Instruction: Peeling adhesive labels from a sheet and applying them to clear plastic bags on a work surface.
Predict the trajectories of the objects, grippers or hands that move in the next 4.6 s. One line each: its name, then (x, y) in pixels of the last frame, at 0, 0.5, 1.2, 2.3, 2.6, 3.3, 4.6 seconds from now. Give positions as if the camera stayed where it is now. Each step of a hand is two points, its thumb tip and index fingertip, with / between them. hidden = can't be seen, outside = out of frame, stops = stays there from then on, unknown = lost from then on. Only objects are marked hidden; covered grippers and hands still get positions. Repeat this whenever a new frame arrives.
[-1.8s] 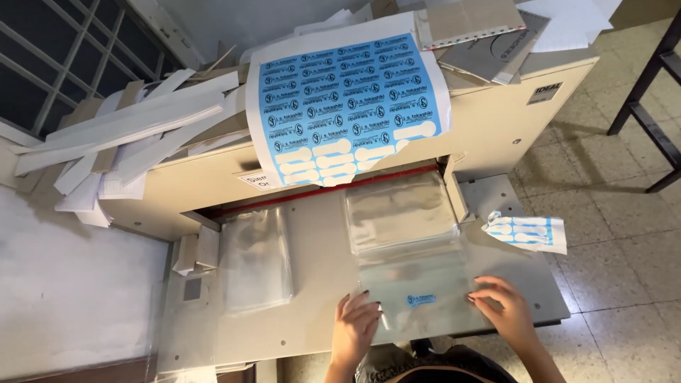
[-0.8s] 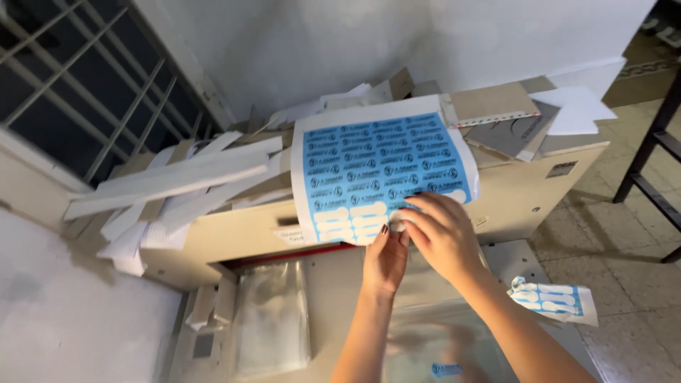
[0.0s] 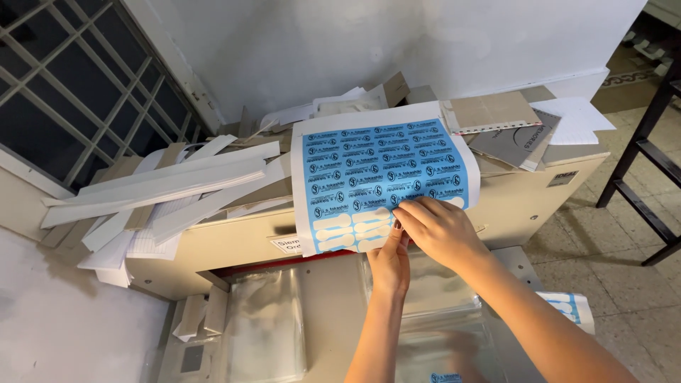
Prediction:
small blue label: (404, 198) (453, 202) (454, 346) (441, 374) (442, 374) (443, 375) (438, 380)
left hand: (401, 220)/(393, 209) (418, 253)/(426, 250) (462, 361)/(459, 349) (437, 382)/outside (438, 382)/outside (439, 381)/outside (444, 365)/(423, 331)
right hand: (402, 211)/(401, 215) (472, 214)/(474, 211) (504, 369)/(497, 358) (455, 379)/(459, 377) (453, 378)/(459, 379) (455, 380)/outside outside/(473, 372)

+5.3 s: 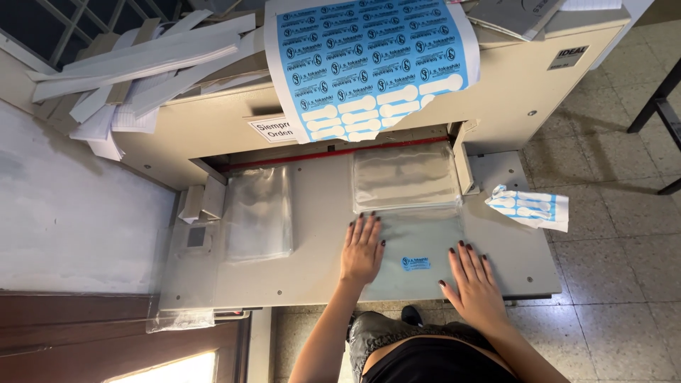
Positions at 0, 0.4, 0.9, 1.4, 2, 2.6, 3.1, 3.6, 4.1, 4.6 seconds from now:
clear plastic bag: (404, 179) (404, 179) (404, 179) (403, 184) (409, 192) (414, 248) (412, 260) stops
left hand: (383, 242)/(380, 220) (377, 218)/(371, 193) (382, 210)/(381, 193) (367, 221)/(380, 206) (369, 194)/(368, 189) (374, 260)/(374, 257) (371, 279)/(373, 276) (371, 286)/(374, 285) (368, 298)/(372, 295) (387, 300)/(392, 293)
right hand: (441, 285)/(450, 251) (446, 238)/(449, 216) (422, 207)/(423, 187) (436, 206)/(430, 198) (447, 185)/(456, 170) (465, 250)/(461, 252) (459, 280)/(458, 274) (470, 291)/(462, 285) (469, 294)/(463, 284) (464, 297)/(460, 284)

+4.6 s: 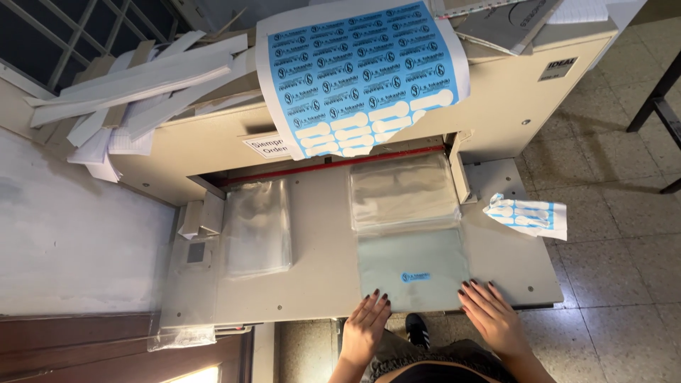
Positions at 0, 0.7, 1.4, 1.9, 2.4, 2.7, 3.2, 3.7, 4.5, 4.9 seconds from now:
small blue label: (310, 118) (310, 118) (310, 118) (310, 118) (306, 122) (314, 111) (366, 194) (424, 255) (421, 279) (421, 281)
left hand: (386, 312)/(391, 305) (318, 208)/(309, 197) (290, 139)/(291, 137) (290, 140)/(268, 138) (292, 142)/(263, 129) (292, 144)/(266, 131) (355, 203)/(365, 201) (409, 263)/(409, 261) (409, 285)/(403, 277) (413, 285)/(408, 283)
right hand: (464, 308)/(459, 294) (457, 253)/(451, 246) (288, 130)/(282, 130) (290, 134)/(284, 131) (292, 129)/(290, 137) (310, 111)/(304, 116) (359, 230)/(350, 225) (440, 262)/(442, 259) (431, 282)/(434, 281) (430, 284)/(436, 284)

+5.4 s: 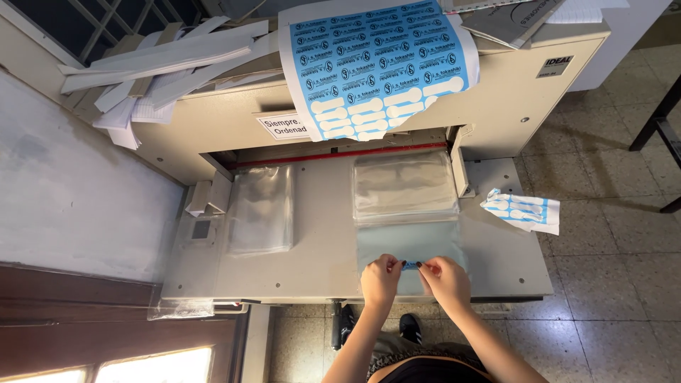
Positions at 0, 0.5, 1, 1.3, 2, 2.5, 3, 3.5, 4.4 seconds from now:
clear plastic bag: (404, 186) (404, 186) (404, 186) (404, 186) (404, 186) (404, 186) (403, 188) (407, 196) (410, 259)
left hand: (400, 264)/(396, 267) (399, 262)/(394, 264) (400, 264)/(395, 266) (400, 263)/(395, 266) (399, 263)/(394, 266) (397, 252)/(382, 240) (401, 259)/(373, 220) (367, 212)/(345, 199) (377, 278)/(376, 275)
right hand: (420, 266)/(425, 267) (420, 264)/(425, 266) (419, 264)/(425, 266) (418, 263)/(425, 267) (417, 264)/(435, 273) (448, 246)/(454, 245) (450, 211)/(447, 201) (448, 195)/(462, 172) (451, 281)/(448, 278)

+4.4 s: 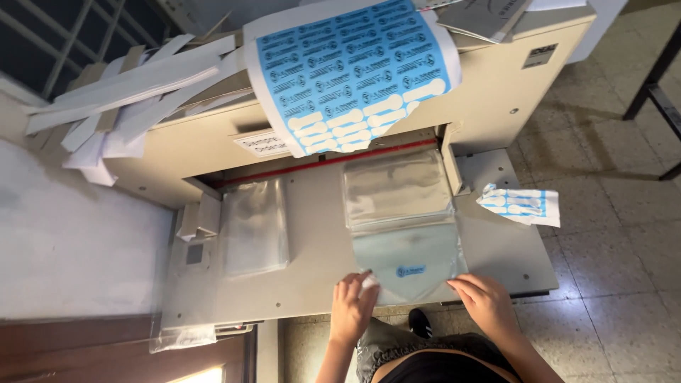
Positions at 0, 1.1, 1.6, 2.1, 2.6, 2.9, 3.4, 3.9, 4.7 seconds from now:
small blue label: (339, 104) (339, 104) (339, 104) (339, 104) (339, 104) (343, 92) (342, 105) (417, 111) (412, 263)
left hand: (377, 289)/(376, 287) (363, 325)/(374, 308) (320, 168)/(311, 163) (313, 141)/(309, 114) (330, 116)/(322, 103) (326, 109)/(316, 97) (322, 114)/(308, 99) (308, 144)/(283, 146) (397, 263)/(399, 263)
right hand: (454, 285)/(450, 283) (481, 309)/(464, 293) (413, 181)/(397, 176) (315, 125)/(310, 110) (326, 112)/(321, 103) (333, 107)/(323, 101) (342, 104)/(337, 101) (428, 111)/(425, 120) (426, 261)/(424, 260)

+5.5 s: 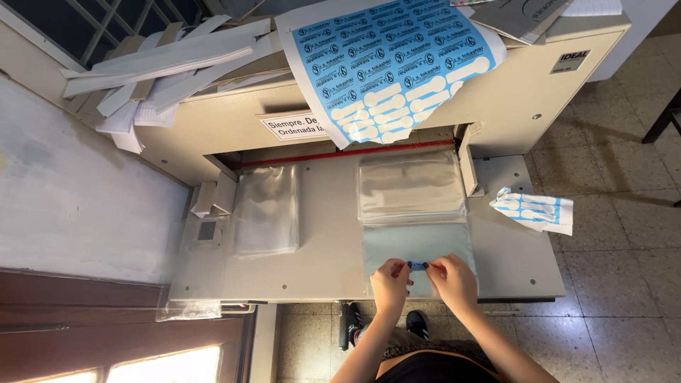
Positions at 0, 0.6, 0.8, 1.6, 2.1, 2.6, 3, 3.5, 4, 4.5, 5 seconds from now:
clear plastic bag: (411, 186) (411, 186) (411, 186) (411, 186) (411, 186) (411, 186) (411, 186) (411, 186) (411, 187) (412, 196) (418, 251)
left hand: (407, 265)/(409, 267) (408, 269)/(404, 272) (409, 268)/(405, 272) (410, 268)/(406, 273) (410, 269)/(405, 273) (402, 267)/(393, 278) (391, 220)/(386, 199) (391, 217)/(392, 210) (373, 224)/(375, 210) (360, 230)/(355, 209) (366, 270)/(366, 248)
right hand: (429, 267)/(430, 269) (431, 266)/(433, 269) (431, 266)/(433, 270) (431, 267)/(434, 271) (432, 267)/(435, 272) (443, 264)/(448, 274) (449, 220)/(445, 201) (436, 215)/(432, 209) (461, 204)/(467, 190) (464, 210)/(503, 189) (465, 256)/(480, 224)

